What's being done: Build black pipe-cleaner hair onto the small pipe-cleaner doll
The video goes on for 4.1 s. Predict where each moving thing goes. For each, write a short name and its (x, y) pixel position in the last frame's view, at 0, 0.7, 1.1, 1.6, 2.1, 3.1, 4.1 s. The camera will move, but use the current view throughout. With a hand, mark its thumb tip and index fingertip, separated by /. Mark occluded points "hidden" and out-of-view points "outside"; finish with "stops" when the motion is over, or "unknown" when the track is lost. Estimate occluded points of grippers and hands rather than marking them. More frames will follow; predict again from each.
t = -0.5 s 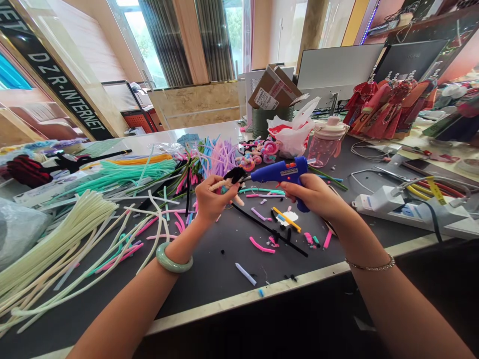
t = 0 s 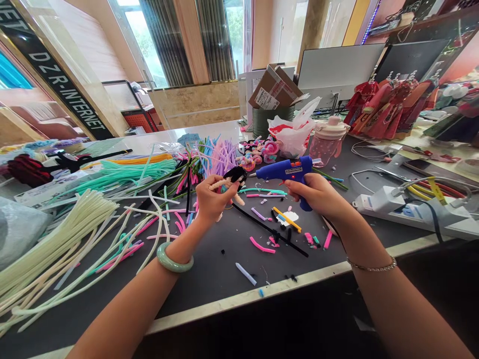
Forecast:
small pipe-cleaner doll: (231, 184) (225, 185) (214, 185) (213, 185) (221, 184) (232, 188) (249, 201)
blue hot glue gun: (292, 173) (295, 170) (286, 174) (285, 177) (287, 182) stops
long black pipe cleaner: (271, 229) (271, 229) (271, 229) (271, 229) (254, 222) (274, 150) (276, 173)
left hand: (238, 184)/(227, 189) (233, 178)/(223, 186) (215, 169)/(212, 185) (212, 170)/(212, 184) (229, 179)/(217, 184) (234, 194)/(228, 187) (251, 205)/(246, 195)
right hand: (282, 183)/(290, 195) (283, 180)/(288, 190) (281, 181)/(286, 185) (278, 185)/(286, 185) (259, 216)/(262, 214) (297, 168)/(297, 171) (297, 166)/(284, 166)

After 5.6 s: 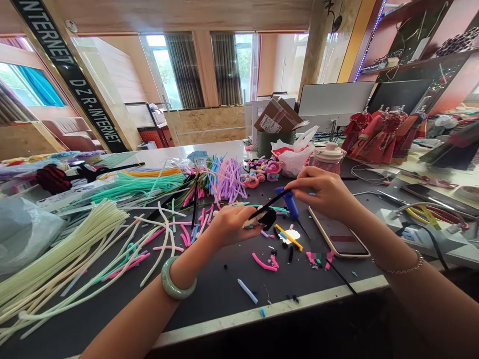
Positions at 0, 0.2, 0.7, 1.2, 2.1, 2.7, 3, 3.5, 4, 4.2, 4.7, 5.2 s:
small pipe-cleaner doll: (260, 220) (261, 220) (262, 221) (262, 222) (265, 221) (266, 220) (266, 219) (264, 216) (262, 214) (262, 212) (255, 208) (250, 204)
long black pipe cleaner: (280, 195) (282, 195) (286, 193) (286, 191) (287, 188) (296, 182) (296, 182) (301, 185) (305, 194) (304, 198) (301, 203) (292, 209)
left hand: (259, 223)/(258, 214) (260, 222)/(257, 215) (261, 224)/(256, 218) (263, 226)/(259, 217) (266, 225)/(264, 221) (266, 223)/(263, 221) (266, 222)/(264, 220) (264, 221)/(263, 218) (263, 218)/(265, 215) (263, 216)/(263, 215) (257, 212)/(254, 209) (255, 210)/(245, 205)
right hand: (294, 189)/(283, 191) (300, 187)/(289, 190) (303, 185)/(292, 189) (297, 182)/(287, 189) (290, 185)/(283, 189) (289, 186)/(282, 188) (290, 186)/(282, 187) (295, 189)/(285, 190) (297, 194)/(287, 193) (299, 196)/(287, 196) (296, 200)/(285, 199) (289, 202)/(277, 201)

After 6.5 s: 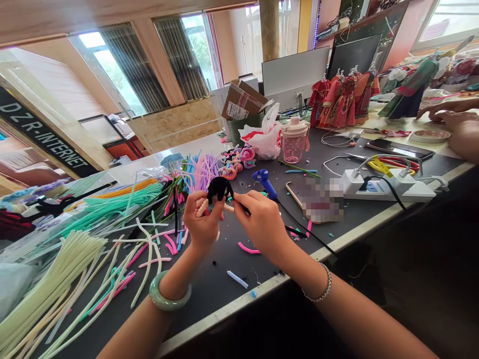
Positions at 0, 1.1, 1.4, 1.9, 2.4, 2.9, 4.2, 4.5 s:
long black pipe cleaner: (249, 211) (252, 217) (254, 218) (252, 218) (250, 259) (233, 243) (213, 231) (208, 231)
right hand: (236, 201)/(231, 203) (228, 207)/(225, 214) (227, 211)/(224, 216) (232, 206)/(228, 214) (232, 207)/(226, 208) (235, 209)/(229, 200) (227, 217)/(234, 206) (415, 150)/(421, 164)

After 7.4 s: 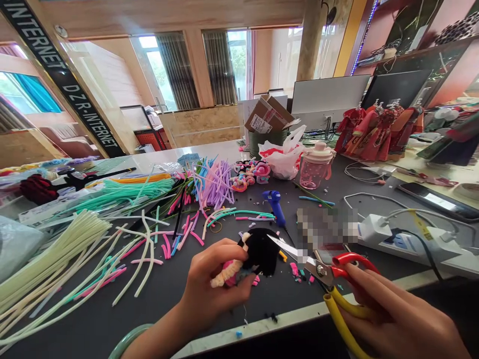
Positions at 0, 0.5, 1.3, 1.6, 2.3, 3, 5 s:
small pipe-cleaner doll: (249, 259) (247, 265) (241, 262) (242, 261) (243, 264) (242, 266) (135, 213)
long black pipe cleaner: hidden hidden (218, 315) (219, 313) (220, 311) (218, 313) (125, 268)
red and yellow handled scissors: (328, 273) (326, 277) (333, 273) (328, 265) (329, 263) (329, 267) hidden
left hand: (251, 275)/(251, 262) (248, 279)/(246, 267) (251, 269)/(234, 248) (254, 267)/(235, 246) (253, 272)/(234, 250) (252, 275)/(235, 250) (141, 229)/(129, 220)
right hand: (345, 302)/(333, 273) (342, 313)/(328, 280) (341, 304)/(338, 264) (341, 288)/(340, 263) (341, 279)/(343, 258) (341, 283)/(339, 266) unknown

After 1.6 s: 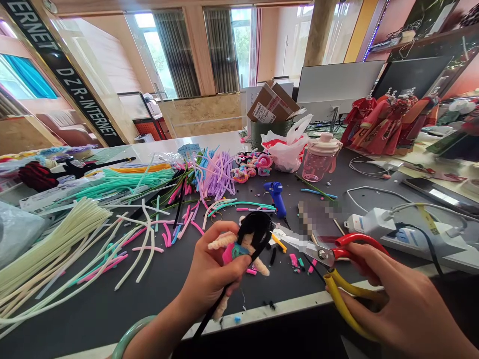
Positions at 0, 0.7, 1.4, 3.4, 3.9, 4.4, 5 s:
small pipe-cleaner doll: (242, 251) (243, 255) (242, 256) (131, 201) (145, 215) (155, 225) (213, 226)
long black pipe cleaner: (218, 301) (219, 299) (217, 301) (123, 256) (136, 266) (146, 274) (193, 279)
red and yellow handled scissors: (329, 257) (331, 255) (330, 260) hidden hidden (364, 285) (331, 270)
left hand: (254, 258)/(235, 236) (253, 263)/(234, 241) (252, 266)/(235, 241) (138, 217)/(126, 208) unknown

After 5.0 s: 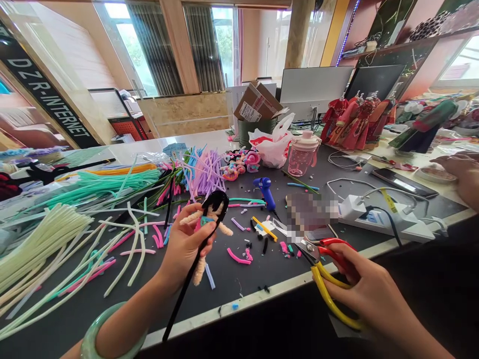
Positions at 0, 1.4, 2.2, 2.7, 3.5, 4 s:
long black pipe cleaner: (191, 271) (195, 266) (193, 264) (195, 264) (196, 257) (192, 257)
left hand: (218, 222)/(202, 209) (221, 215)/(203, 205) (217, 215)/(202, 205) (219, 215)/(204, 205) (225, 217)/(213, 209) (223, 219)/(214, 213)
right hand: (320, 272)/(322, 254) (323, 267)/(323, 251) (314, 267)/(327, 248) (310, 265)/(320, 246) (302, 264)/(315, 251) (303, 265)/(315, 251)

